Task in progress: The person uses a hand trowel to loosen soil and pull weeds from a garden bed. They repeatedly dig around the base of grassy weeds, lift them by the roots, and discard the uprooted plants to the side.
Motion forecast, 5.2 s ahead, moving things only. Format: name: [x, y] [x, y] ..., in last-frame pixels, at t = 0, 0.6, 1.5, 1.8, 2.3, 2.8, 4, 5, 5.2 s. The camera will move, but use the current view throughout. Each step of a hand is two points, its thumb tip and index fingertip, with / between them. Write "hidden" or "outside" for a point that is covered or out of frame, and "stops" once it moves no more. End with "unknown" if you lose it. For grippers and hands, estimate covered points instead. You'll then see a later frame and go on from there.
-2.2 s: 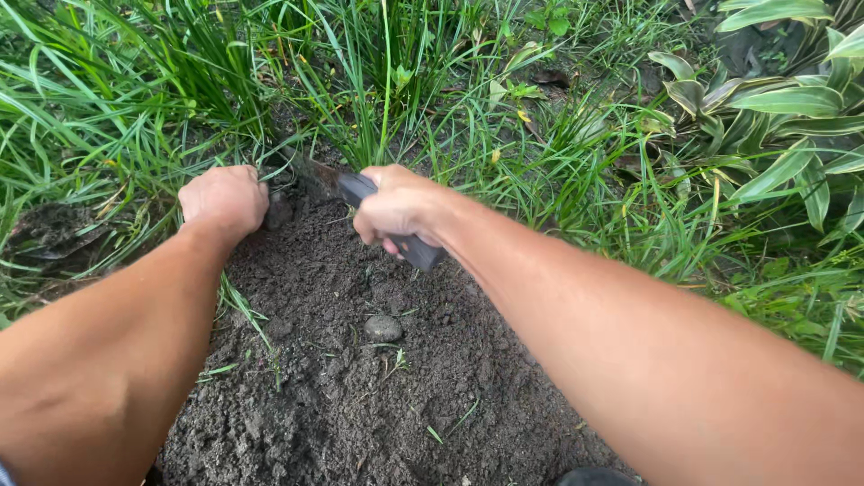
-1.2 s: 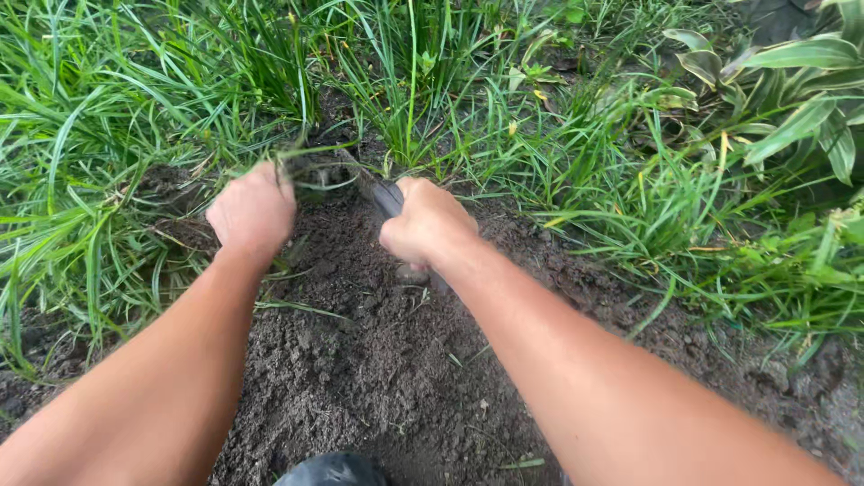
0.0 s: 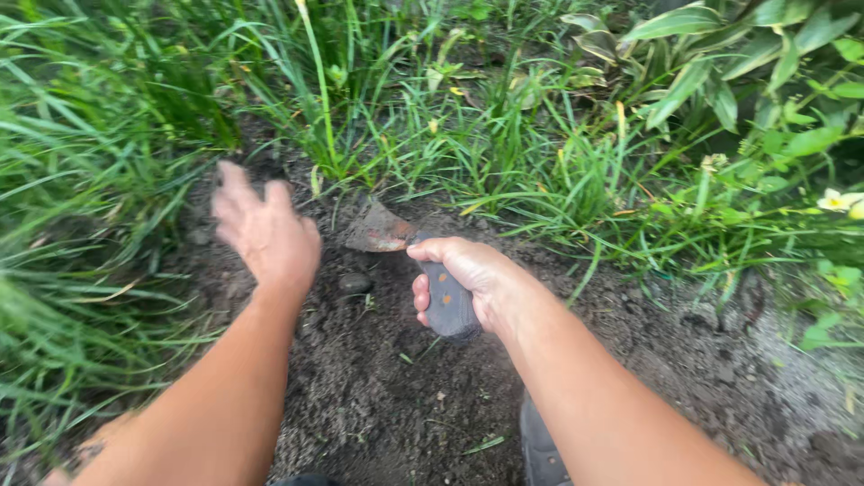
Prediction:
hand trowel with gray handle: [421, 257] [457, 254] [423, 253] [413, 248] [416, 246] [366, 228] [328, 246] [235, 227] [251, 239]
thin grassy weed: [365, 178] [373, 165] [373, 181] [368, 175] [280, 171] [214, 165] hidden hidden hidden
left hand: [298, 222]/[282, 197] [374, 185]/[343, 177] [353, 189]/[348, 180] [354, 188]/[349, 179] [284, 178]/[276, 187] [219, 175]/[204, 198] [151, 242]/[111, 208] [132, 231]/[126, 208] [172, 221]/[189, 197]
right hand: [414, 249]/[421, 255] [447, 257]/[453, 266] [413, 247]/[414, 259] [403, 245]/[408, 253] [400, 250]/[405, 256] [347, 238]/[356, 241] [309, 258]/[321, 261] [222, 209]/[230, 221] [246, 229]/[250, 242]

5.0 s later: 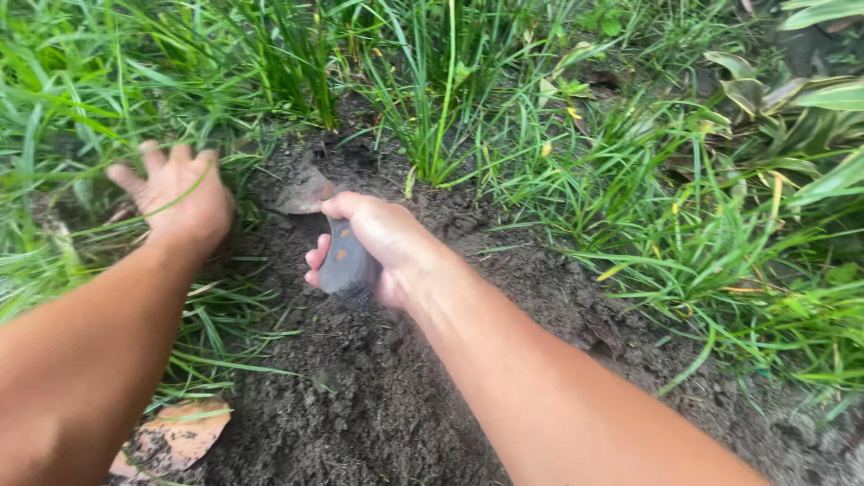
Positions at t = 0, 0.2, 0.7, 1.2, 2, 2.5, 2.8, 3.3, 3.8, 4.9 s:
hand trowel with gray handle: [331, 223] [341, 236] [334, 204] [319, 201] [337, 243] [347, 289] [332, 284] [371, 289] [353, 306] [360, 225]
large bunch of grassy weeds: [115, 277] [115, 277] [115, 277] [115, 277] [115, 277] [115, 277] [138, 310] [160, 308] [134, 326] [189, 303]
left hand: [208, 189]/[206, 163] [250, 188]/[270, 165] [250, 160]/[257, 151] [253, 171]/[252, 163] [235, 132]/[225, 141] [252, 246]/[209, 193] [241, 226]/[207, 216] [201, 209]/[160, 210] [259, 266]/[263, 233] [217, 246]/[161, 237]
right hand: [324, 201]/[325, 213] [340, 226]/[337, 236] [333, 193]/[335, 211] [310, 223]/[334, 194] [324, 261]/[344, 253] [347, 304]/[355, 296] [328, 297]/[339, 296] [377, 285]/[374, 301] [344, 319]/[354, 312] [359, 262]/[378, 232]

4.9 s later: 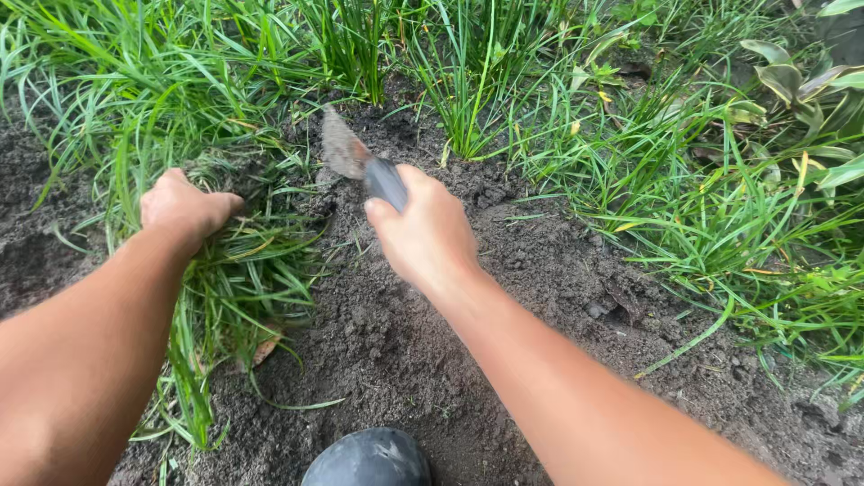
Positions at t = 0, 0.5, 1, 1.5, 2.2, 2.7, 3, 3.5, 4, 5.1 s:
hand trowel with gray handle: [377, 175] [351, 218] [366, 232] [353, 232] [324, 256] [256, 272] [121, 289] outside outside [382, 306]
large bunch of grassy weeds: [223, 243] [203, 272] [226, 250] [236, 248] [213, 280] [166, 271] [10, 271] outside outside hidden
short grass tuft: hidden hidden hidden hidden hidden hidden hidden hidden [175, 324] [209, 240]
left hand: [243, 207]/[192, 198] [238, 232]/[149, 216] [275, 189]/[273, 193] [294, 197]/[275, 191] [256, 225]/[159, 220] [187, 211]/[139, 207] [47, 203]/outside outside outside [254, 259]/[256, 252]
right hand: [375, 207]/[392, 185] [352, 231]/[356, 220] [359, 233]/[366, 239] [357, 255]/[377, 235] [318, 278]/[334, 262] [240, 305]/[251, 289] [100, 333]/[129, 315] outside outside [398, 290]/[402, 310]

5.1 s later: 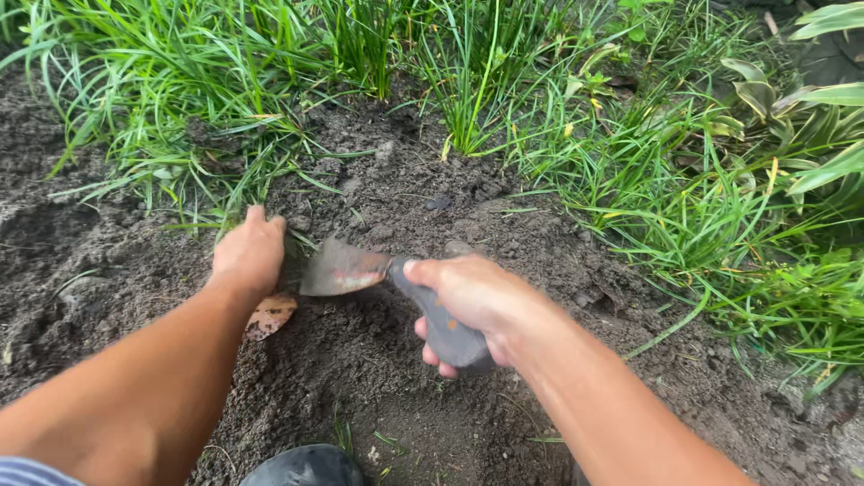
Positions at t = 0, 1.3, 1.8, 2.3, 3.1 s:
hand trowel with gray handle: [397, 283] [355, 262] [358, 301] [344, 275] [316, 302]
left hand: [272, 236]/[273, 230] [222, 207]/[214, 204] [251, 214]/[252, 208] [242, 207]/[234, 196] [239, 225]/[237, 228]
right hand: [415, 268]/[415, 290] [339, 264]/[349, 275] [368, 287]/[362, 304] [330, 265]/[356, 261] [326, 296]/[321, 314]

